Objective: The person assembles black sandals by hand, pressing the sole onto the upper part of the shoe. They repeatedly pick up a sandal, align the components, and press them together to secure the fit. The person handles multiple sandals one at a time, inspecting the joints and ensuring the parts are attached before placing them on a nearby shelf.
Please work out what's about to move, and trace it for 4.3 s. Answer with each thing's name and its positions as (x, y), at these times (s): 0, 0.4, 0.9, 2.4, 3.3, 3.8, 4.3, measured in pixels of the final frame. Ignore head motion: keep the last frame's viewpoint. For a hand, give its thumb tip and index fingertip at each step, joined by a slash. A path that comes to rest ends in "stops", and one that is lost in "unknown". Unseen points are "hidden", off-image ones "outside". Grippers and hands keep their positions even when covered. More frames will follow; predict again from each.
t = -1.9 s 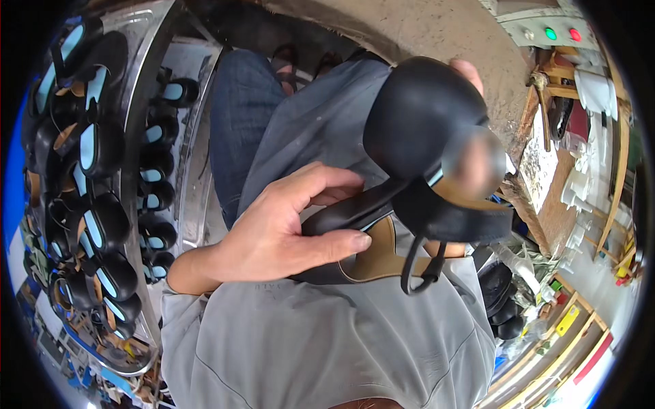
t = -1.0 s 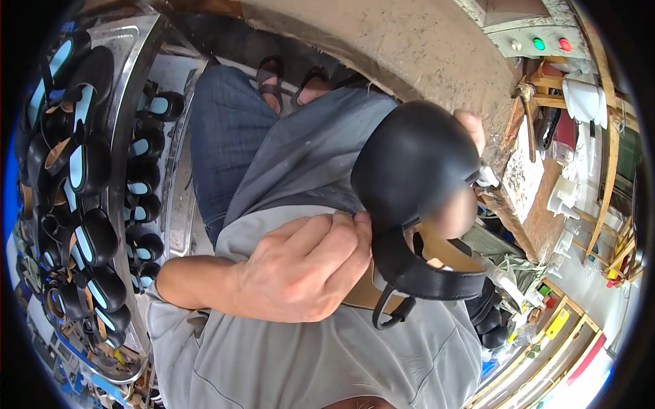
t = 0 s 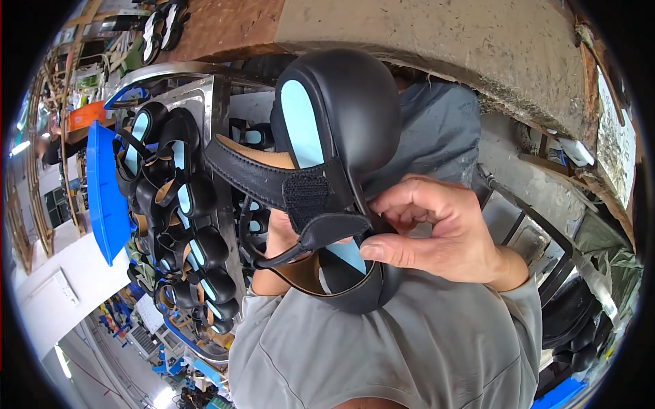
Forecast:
black sandal with rounded heel and blue insole: (327, 184) (323, 185) (344, 188) (388, 178) (367, 193) (362, 142) (341, 192)
left hand: (319, 211)/(340, 174) (300, 224)/(340, 188) (372, 223)/(375, 185) (379, 218)/(393, 194) (317, 189)/(381, 111) (275, 110)/(277, 84) (344, 223)/(288, 91)
right hand: (368, 253)/(379, 219) (366, 256)/(371, 218) (378, 226)/(376, 211) (436, 174)/(382, 90) (370, 177)/(335, 135) (488, 146)/(499, 116) (379, 189)/(365, 213)

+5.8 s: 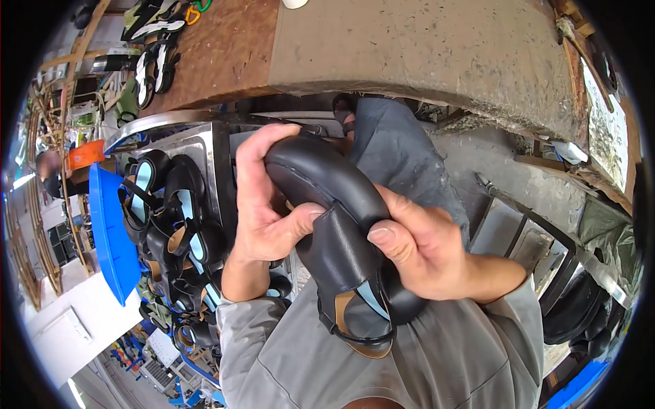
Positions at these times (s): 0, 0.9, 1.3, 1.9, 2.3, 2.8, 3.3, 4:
black sandal with rounded heel and blue insole: (343, 235) (390, 265) (388, 263) (397, 246) (405, 246) (416, 241) (392, 246) (397, 241)
left hand: (326, 226)/(288, 126) (325, 239)/(320, 106) (310, 236)/(404, 161) (357, 235)/(373, 150) (407, 302)/(377, 207) (401, 273)/(370, 226) (390, 262)/(362, 222) (388, 279)/(354, 213)
right hand: (371, 229)/(353, 189) (404, 231)/(364, 170) (380, 234)/(349, 176) (397, 207)/(363, 137) (416, 201)/(398, 128) (410, 199)/(396, 134) (401, 219)/(386, 150) (455, 161)/(402, 98)

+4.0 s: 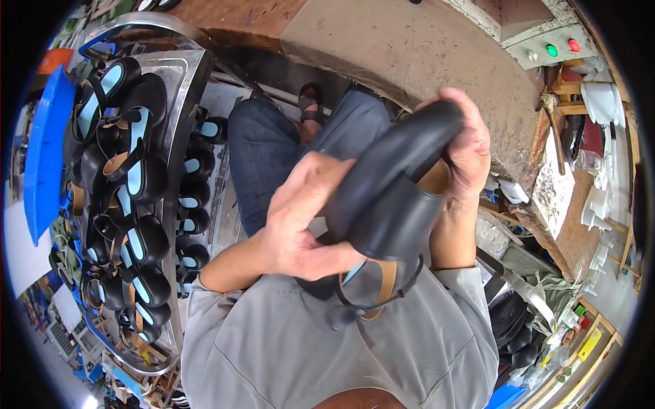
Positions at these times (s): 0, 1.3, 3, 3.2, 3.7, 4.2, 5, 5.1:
black sandal with rounded heel and blue insole: (384, 204) (331, 116) hidden hidden hidden hidden hidden hidden
black sandal upper with blue insole: hidden outside outside outside outside outside (465, 11) (467, 22)
left hand: (366, 242)/(361, 163) (178, 81)/(232, 16) (357, 80)/(371, 67) (343, 107)/(341, 94) outside outside outside outside
right hand: (467, 141)/(430, 88) (381, 213)/(415, 144) unknown

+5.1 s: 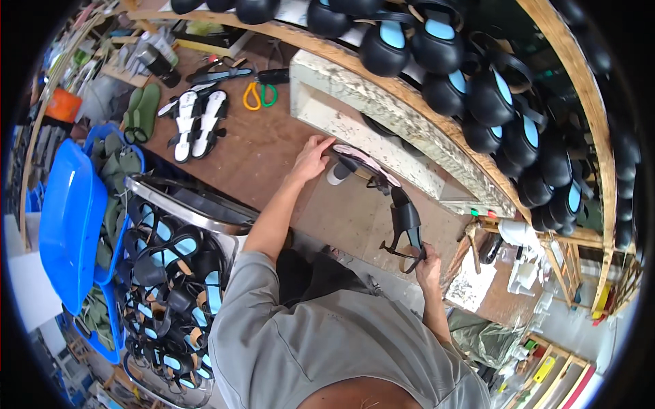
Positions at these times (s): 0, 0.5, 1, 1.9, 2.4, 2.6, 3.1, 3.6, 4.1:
black sandal upper with blue insole: (365, 167) (298, 195) (321, 273) (316, 280) (329, 310) (339, 321) (375, 286) (355, 293) (347, 298)
black sandal upper with blue insole: (406, 227) (399, 188) (367, 171) (372, 178) (372, 178) (372, 178) (372, 178) (372, 178) hidden
black honeycomb sole with rounded heel: (394, 136) (394, 136) (394, 136) (401, 125) (362, 237) (366, 256) (360, 224) (342, 269) (335, 274)
left hand: (327, 155)/(331, 144) (252, 183)/(257, 171) (314, 245)/(321, 242) (306, 252)/(314, 250) (313, 274)/(322, 260) (321, 288)/(331, 274) (338, 208)/(322, 196) (344, 262)/(348, 250) (339, 294)/(345, 257)
right hand: (416, 250)/(419, 243) (421, 205)/(416, 191) (398, 178)/(398, 159) (420, 142)/(434, 124) (377, 253)/(404, 235) (364, 278)/(377, 265) (380, 295)/(372, 287) (361, 301)/(358, 298) (354, 302)/(350, 296)

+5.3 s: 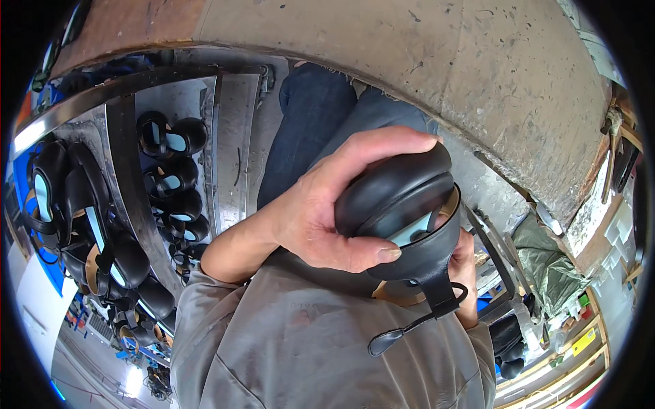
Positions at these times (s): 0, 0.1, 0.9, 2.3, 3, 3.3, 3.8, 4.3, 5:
black sandal upper with blue insole: (414, 245) (418, 247) (389, 256) (385, 263) (439, 251) (431, 246) (396, 286) (424, 270) (389, 285)
black honeycomb sole with rounded heel: (389, 189) (392, 190) (351, 192) (365, 207) (419, 187) (415, 189) (384, 228) (469, 191) (342, 246)
left hand: (387, 255)/(419, 135) (391, 257)/(423, 137) (386, 221)/(386, 159) (393, 242)/(404, 186) (407, 282)/(416, 188) (407, 244)/(400, 187) (402, 292)/(449, 227) (227, 319)/(224, 257) (268, 239)/(348, 169)
right hand: (405, 255)/(410, 223) (406, 259)/(409, 228) (405, 262)/(405, 229) (395, 265)/(403, 238) (422, 253)/(424, 232) (411, 255)/(417, 231) (394, 272)/(397, 244) (528, 302)/(534, 259) (365, 289)/(430, 255)

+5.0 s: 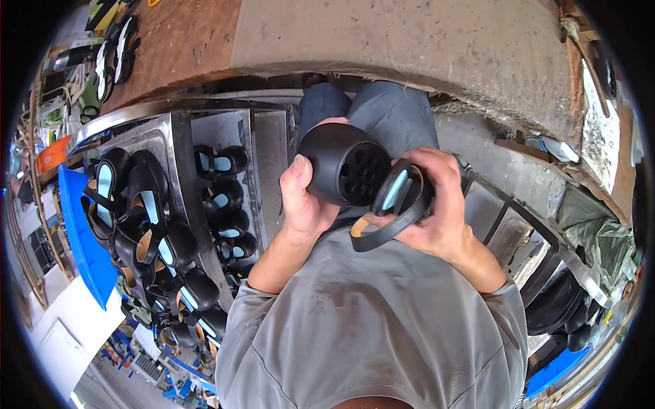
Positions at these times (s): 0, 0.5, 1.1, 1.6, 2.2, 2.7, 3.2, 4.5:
black sandal upper with blue insole: (394, 199) (388, 196) (394, 192) (401, 185) (397, 268) (369, 277) (335, 294) (419, 291)
black honeycomb sole with rounded heel: (343, 166) (340, 171) (351, 172) (362, 150) (383, 183) (343, 204) (326, 216) (401, 239)
left hand: (285, 155)/(341, 123) (310, 172)/(351, 126) (339, 176)/(350, 129) (393, 199)/(347, 109) (374, 234)/(377, 118) (363, 278)/(314, 153) (347, 280)/(310, 200) (384, 302)/(376, 275)
right hand: (381, 220)/(409, 150) (399, 224)/(398, 155) (410, 222)/(404, 150) (423, 226)/(416, 140) (409, 230)/(411, 134) (367, 244)/(356, 151) (390, 220)/(304, 148) (501, 208)/(427, 106)

